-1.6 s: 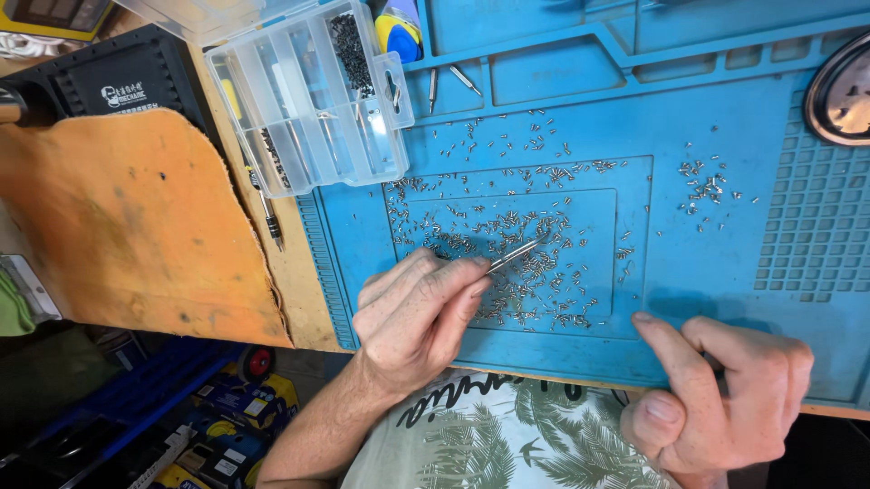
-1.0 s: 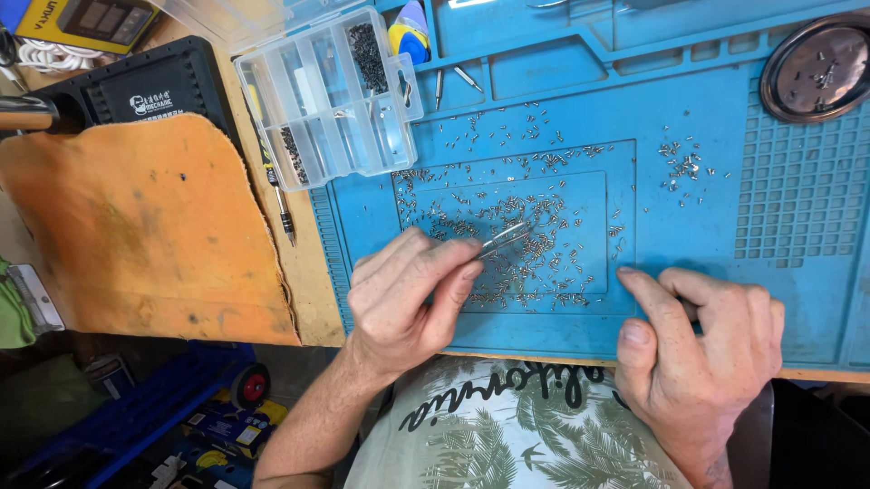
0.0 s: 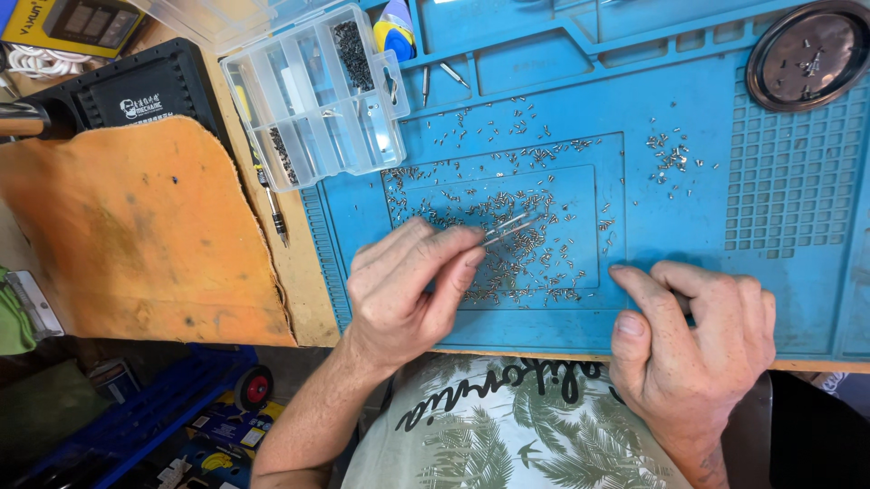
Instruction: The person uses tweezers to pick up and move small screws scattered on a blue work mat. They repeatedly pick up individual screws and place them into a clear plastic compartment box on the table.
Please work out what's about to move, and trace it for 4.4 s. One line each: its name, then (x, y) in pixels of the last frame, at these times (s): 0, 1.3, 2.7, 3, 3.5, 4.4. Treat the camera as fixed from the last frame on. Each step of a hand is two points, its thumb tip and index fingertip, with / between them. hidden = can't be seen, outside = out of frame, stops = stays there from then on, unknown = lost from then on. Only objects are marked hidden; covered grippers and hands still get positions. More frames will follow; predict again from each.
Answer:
curved metal tweezers: (499, 232) (513, 232) (448, 234) (375, 259) (330, 275) (278, 230)
left hand: (482, 259)/(480, 244) (492, 251)/(493, 241) (415, 248)/(429, 242) (351, 280)/(373, 264) (324, 297)/(331, 271) (278, 260)/(285, 225)
right hand: (635, 323)/(619, 274) (641, 325)/(621, 278) (638, 325)/(624, 278) (619, 311)/(610, 257) (615, 301)/(607, 255) (661, 314)/(648, 273)

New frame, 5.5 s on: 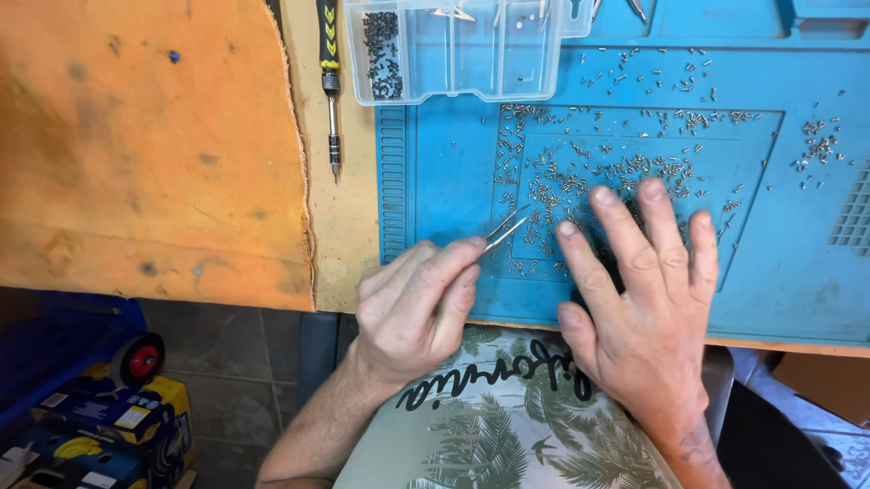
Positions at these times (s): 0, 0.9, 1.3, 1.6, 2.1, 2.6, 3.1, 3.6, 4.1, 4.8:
curved metal tweezers: (498, 236) (523, 218) (599, 213) outside (681, 176) (474, 246) (534, 267) (619, 237) (596, 264) (671, 298)
left hand: (475, 275)/(477, 252) (493, 258)/(505, 237) (561, 259)/(569, 234) (865, 148)/outside (654, 225)/(648, 184) (459, 291)/(446, 264) (520, 295)/(516, 271) (600, 270)/(595, 241) (580, 296)/(572, 271) (648, 322)/(641, 305)
right hand: (572, 316)/(571, 233) (643, 327)/(612, 259) (802, 363)/(737, 274) outside/(847, 280) outside/(856, 285) (862, 315)/(816, 264) (837, 291)/(805, 254) (839, 282)/(804, 253) (843, 281)/(807, 252) (851, 281)/(808, 254)

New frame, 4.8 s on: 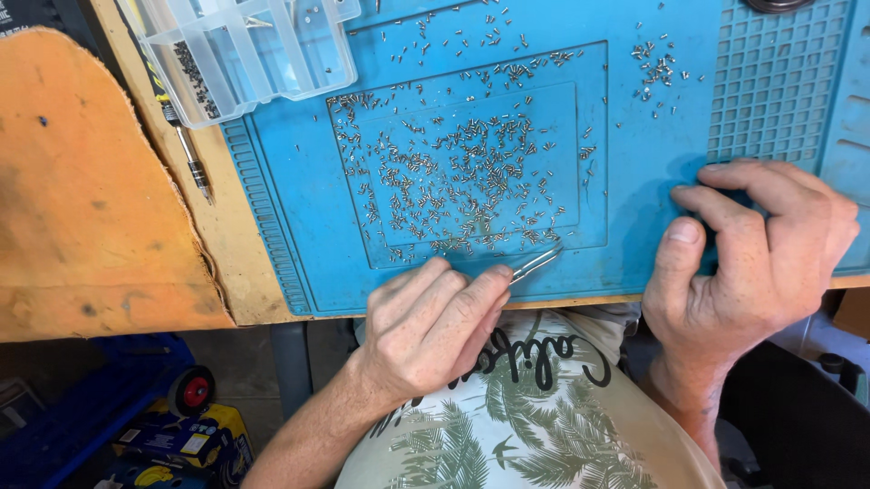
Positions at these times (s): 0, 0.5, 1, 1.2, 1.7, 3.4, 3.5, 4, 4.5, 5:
curved metal tweezers: (527, 268) (500, 256) (277, 105) (218, 10) (508, 284) (200, 186) (311, 242) (446, 275) (452, 271) (452, 269)
left hand: (506, 296)/(500, 280) (471, 282)/(472, 264) (269, 154)/(290, 142) (222, 62)/(239, 54) (483, 309)/(481, 287) (216, 230)/(208, 209) (292, 271)/(286, 251) (423, 302)/(430, 284) (427, 296)/(434, 287) (429, 295)/(434, 284)

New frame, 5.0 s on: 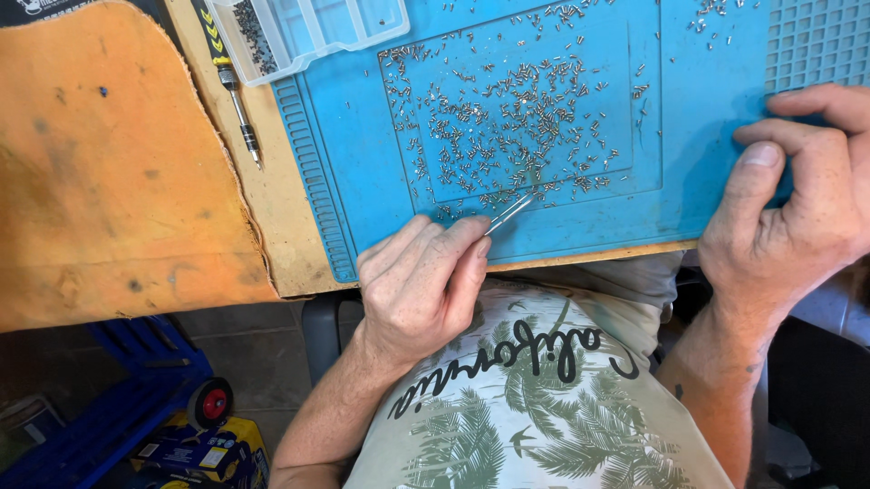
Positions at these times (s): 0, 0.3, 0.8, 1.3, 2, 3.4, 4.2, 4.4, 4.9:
curved metal tweezers: (504, 216) (504, 214) (508, 213) (489, 253) (320, 245) (549, 190) (543, 194) (542, 193) (501, 186)
left hand: (482, 243)/(486, 234) (483, 238)/(485, 230) (490, 250)/(490, 233) (458, 285)/(460, 267) (302, 274)/(308, 261) (521, 223)/(522, 209) (519, 224)/(520, 216) (514, 222)/(517, 216) (473, 211)/(473, 200)

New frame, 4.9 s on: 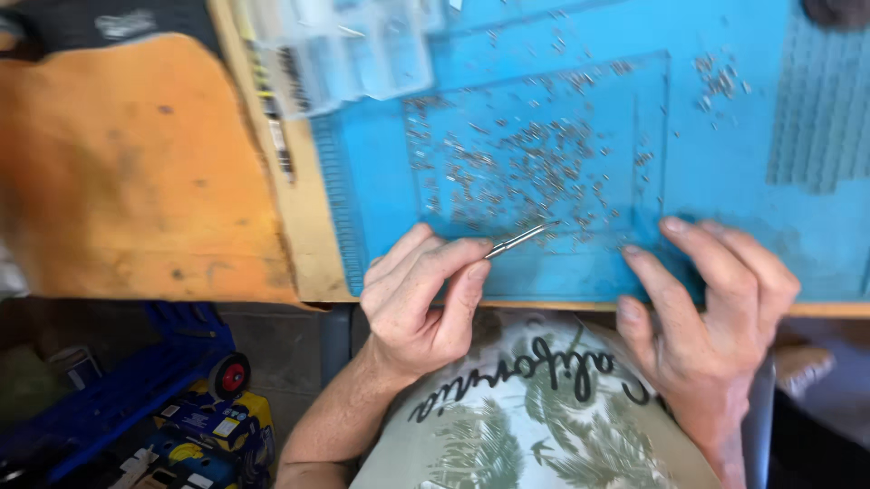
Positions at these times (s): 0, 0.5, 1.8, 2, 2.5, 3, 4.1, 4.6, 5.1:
curved metal tweezers: (510, 243) (246, 84) (385, 253) (395, 246) (426, 242) (434, 244) (268, 145) (407, 273) (398, 229)
left hand: (480, 263)/(483, 250) (236, 107)/(256, 104) (367, 275)/(375, 263) (373, 271)/(384, 256) (403, 265)/(412, 256) (411, 268)/(420, 259) (259, 174)/(264, 162) (382, 299)/(394, 284) (377, 256)/(379, 245)
right hand: (632, 313)/(634, 259) (604, 316)/(622, 252) (525, 323)/(540, 247) (500, 311)/(511, 233) (585, 301)/(625, 224) (584, 292)/(624, 231) (587, 308)/(619, 239) (594, 314)/(621, 246) (589, 317)/(601, 244)

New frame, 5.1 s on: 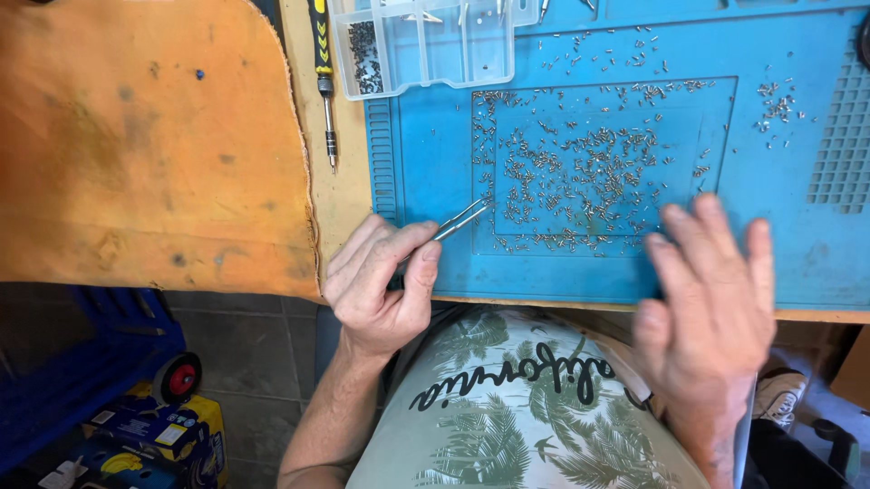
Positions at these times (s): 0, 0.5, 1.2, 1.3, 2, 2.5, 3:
curved metal tweezers: (454, 224) (412, 203) (409, 223) (409, 223) (406, 222) (406, 264) (588, 244)
left hand: (433, 252)/(429, 240) (398, 238)/(393, 222) (396, 233)/(389, 232) (399, 233)/(392, 232) (396, 242)/(386, 234) (395, 281)/(395, 267) (575, 259)/(570, 249)
right hand: (649, 317)/(648, 246) (526, 301)/(536, 219) outside outside (834, 255)/(859, 204) (832, 243)/(837, 209) (853, 253)/(840, 217)

